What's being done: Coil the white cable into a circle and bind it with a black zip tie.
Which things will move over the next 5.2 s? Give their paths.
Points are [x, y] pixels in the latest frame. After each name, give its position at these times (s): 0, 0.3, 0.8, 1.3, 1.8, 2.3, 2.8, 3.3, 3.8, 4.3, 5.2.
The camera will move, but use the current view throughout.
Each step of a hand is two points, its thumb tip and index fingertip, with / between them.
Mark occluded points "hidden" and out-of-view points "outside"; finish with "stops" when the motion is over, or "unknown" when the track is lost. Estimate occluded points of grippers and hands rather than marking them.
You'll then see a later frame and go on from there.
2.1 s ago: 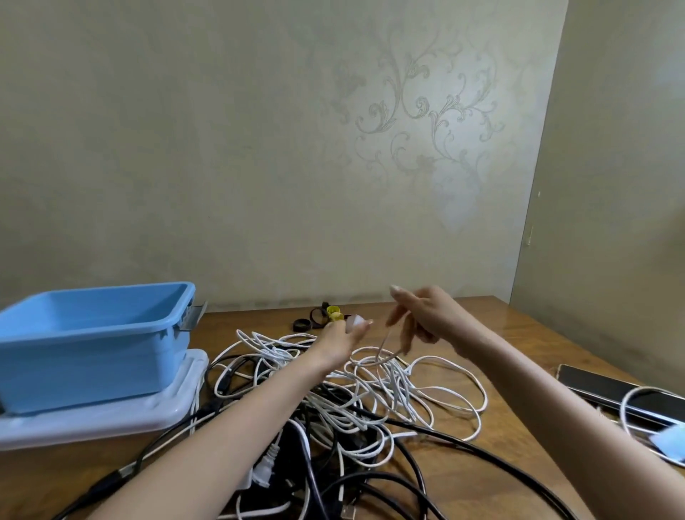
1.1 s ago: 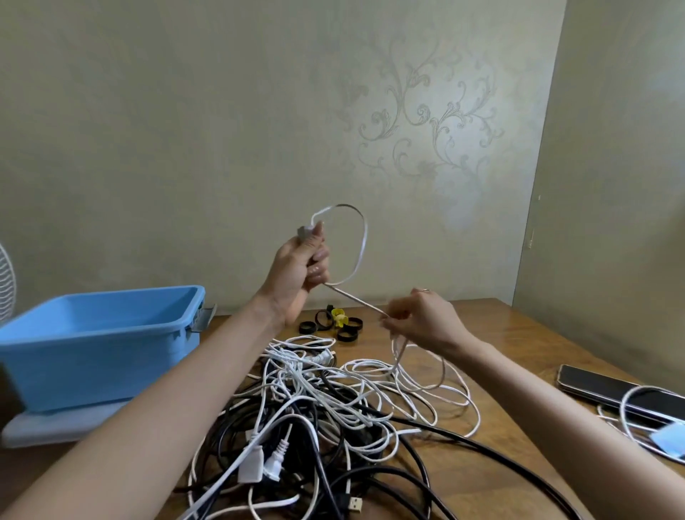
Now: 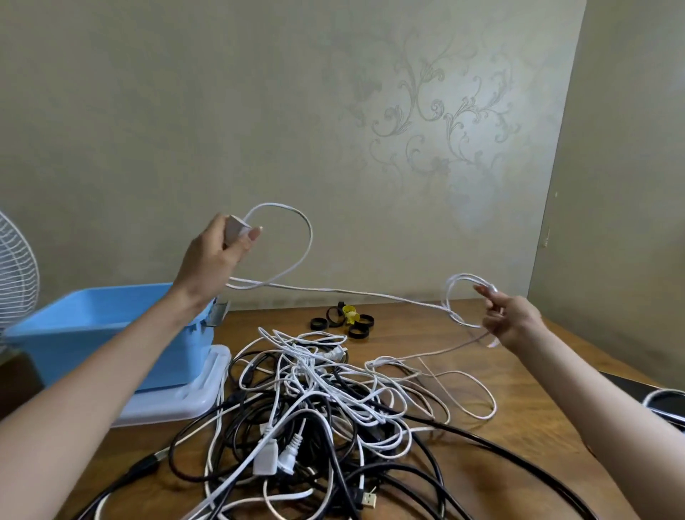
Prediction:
white cable with rectangular plug: [321, 289] [308, 310] [323, 278] [342, 289] [379, 302] [377, 292] [360, 287] [315, 277] [361, 296] [369, 298] [321, 292]
left hand: [265, 228]/[245, 242] [214, 228]/[190, 229] [360, 212]/[345, 220] [309, 239]/[293, 247] [369, 245]/[390, 263] [355, 227]/[334, 246] [323, 211]/[329, 238] [273, 201]/[271, 224] [349, 248]/[344, 267] [372, 250]/[380, 272] [290, 233]/[298, 248]
right hand: [485, 297]/[474, 292] [518, 330]/[509, 327] [335, 365]/[325, 313] [438, 288]/[437, 289] [364, 257]/[365, 253] [407, 237]/[400, 249] [417, 234]/[404, 243] [412, 310]/[420, 323] [413, 267]/[410, 280] [397, 257]/[384, 244] [398, 333]/[404, 346]

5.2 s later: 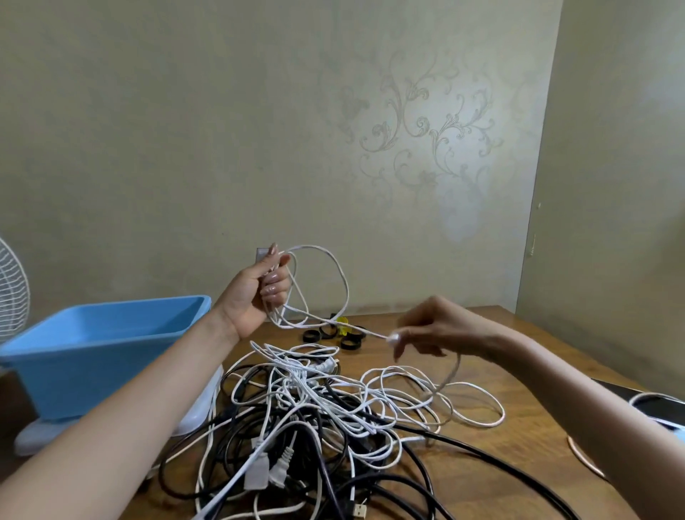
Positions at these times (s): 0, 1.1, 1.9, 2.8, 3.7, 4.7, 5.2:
white cable with rectangular plug: [310, 306] [350, 324] [316, 301] [348, 270] [285, 283] [354, 320] [298, 283]
left hand: [280, 248]/[288, 263] [348, 263]/[355, 298] [308, 251]/[304, 271] [324, 236]/[301, 253] [282, 243]/[276, 258] [364, 283]/[356, 304] [288, 239]/[282, 259]
right hand: [385, 344]/[391, 356] [360, 275]/[361, 266] [428, 300]/[419, 295] [371, 279]/[365, 297] [428, 360]/[433, 364] [359, 294]/[355, 294] [413, 335]/[416, 339]

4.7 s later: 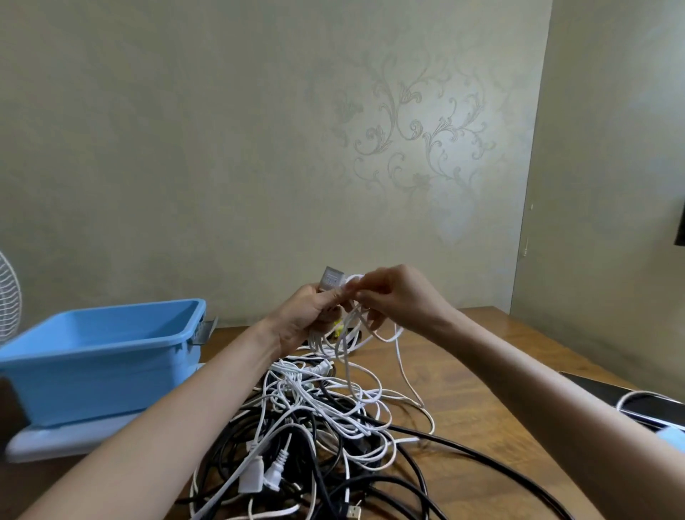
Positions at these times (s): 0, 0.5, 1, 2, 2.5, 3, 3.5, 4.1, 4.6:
white cable with rectangular plug: [348, 322] [292, 286] [241, 282] [297, 254] [298, 268] [280, 311] [169, 331] [237, 344] [231, 348]
left hand: [357, 285]/[350, 306] [282, 243]/[275, 262] [235, 229]/[237, 253] [278, 209]/[287, 234] [294, 225]/[295, 249] [283, 266]/[284, 296] [157, 289]/[168, 320] [237, 311]/[227, 335] [218, 296]/[204, 315]
right hand: [352, 296]/[349, 296] [406, 336]/[410, 341] [511, 344]/[504, 352] [376, 334]/[387, 342] [388, 297]/[381, 308] [294, 311]/[286, 291] [331, 268]/[330, 276] [252, 289]/[250, 288] [294, 306]/[293, 301]

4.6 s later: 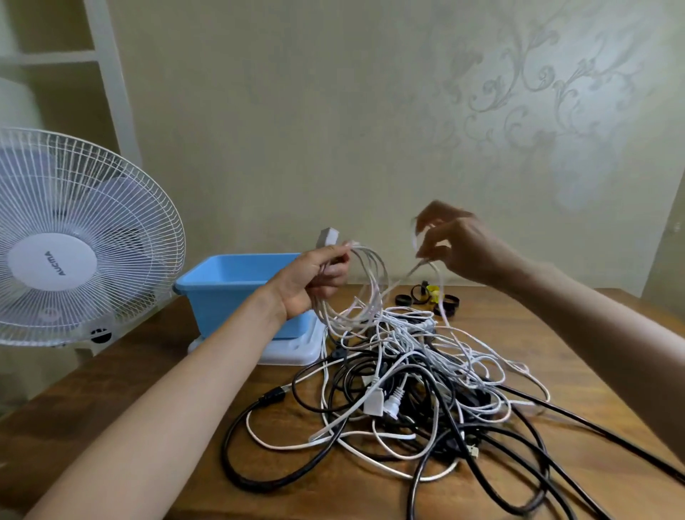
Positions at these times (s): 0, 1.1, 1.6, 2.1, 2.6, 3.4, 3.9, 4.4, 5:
white cable with rectangular plug: [362, 292] [406, 281] [406, 283] [377, 245] [395, 289] [408, 290] [395, 290] [401, 295] [375, 273]
left hand: [353, 245]/[345, 259] [390, 242]/[383, 254] [389, 232]/[377, 252] [339, 203]/[331, 232] [373, 243]/[357, 258] [418, 259]/[403, 260] [385, 228]/[381, 251] [406, 233]/[397, 254] [368, 229]/[352, 249]
right hand: [417, 260]/[417, 255] [412, 246]/[403, 223] [422, 253]/[416, 252] [421, 318]/[419, 321] [483, 232]/[467, 215] [411, 238]/[405, 223] [415, 252]/[401, 250] [420, 255]/[407, 245] [451, 278]/[427, 287]

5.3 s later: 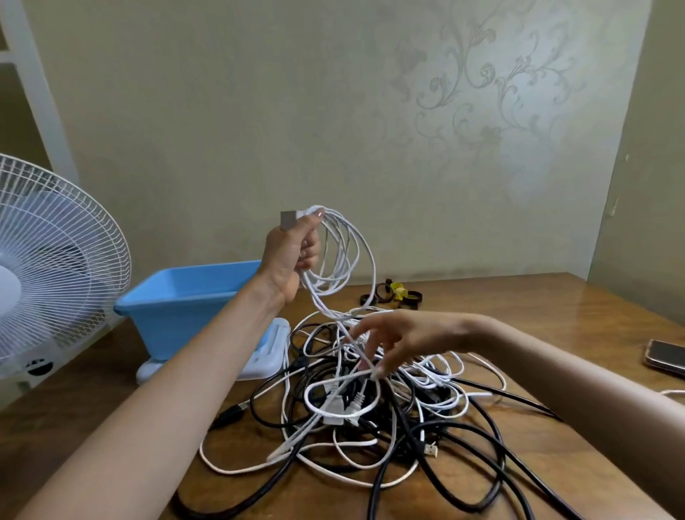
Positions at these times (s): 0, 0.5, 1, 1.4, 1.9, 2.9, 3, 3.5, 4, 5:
white cable with rectangular plug: [336, 257] [290, 244] [271, 248] [293, 249] [337, 237] [360, 296] [360, 285] [360, 261] [359, 281] [348, 229]
left hand: [322, 215]/[305, 231] [270, 197]/[254, 216] [248, 203]/[234, 222] [270, 205]/[259, 226] [318, 194]/[295, 216] [380, 258]/[370, 276] [369, 242]/[366, 257] [336, 227]/[343, 240] [340, 251]/[322, 268] [316, 214]/[289, 238]
right hand: [377, 375]/[346, 345] [483, 267]/[476, 267] [470, 245]/[472, 245] [455, 126]/[462, 125] [389, 290]/[365, 263] [372, 247]/[371, 252] [370, 244]/[375, 242] [381, 229]/[383, 236] [384, 246]/[389, 266] [353, 364]/[349, 366]

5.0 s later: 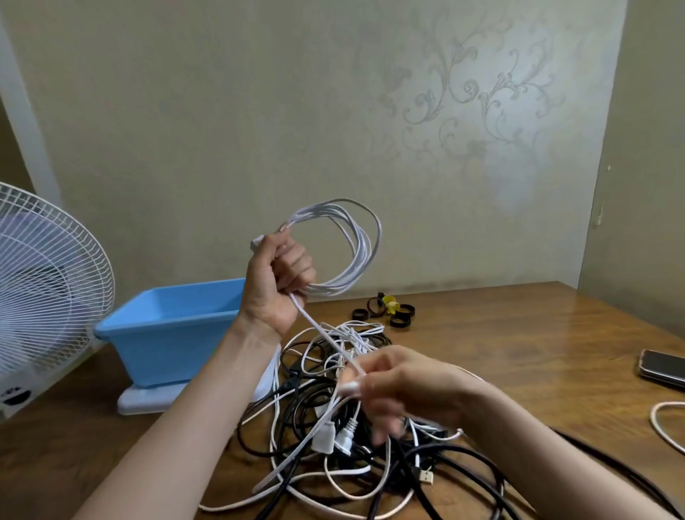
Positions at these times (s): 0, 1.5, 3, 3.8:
white cable with rectangular plug: [334, 249] [325, 149] [366, 335] [366, 344]
left hand: [300, 234]/[274, 258] [295, 121]/[267, 129] [342, 311]/[359, 322] [343, 333]/[352, 332]
right hand: [342, 390]/[338, 392] [386, 175]/[408, 190] [363, 304]/[372, 313] [380, 315]/[368, 304]

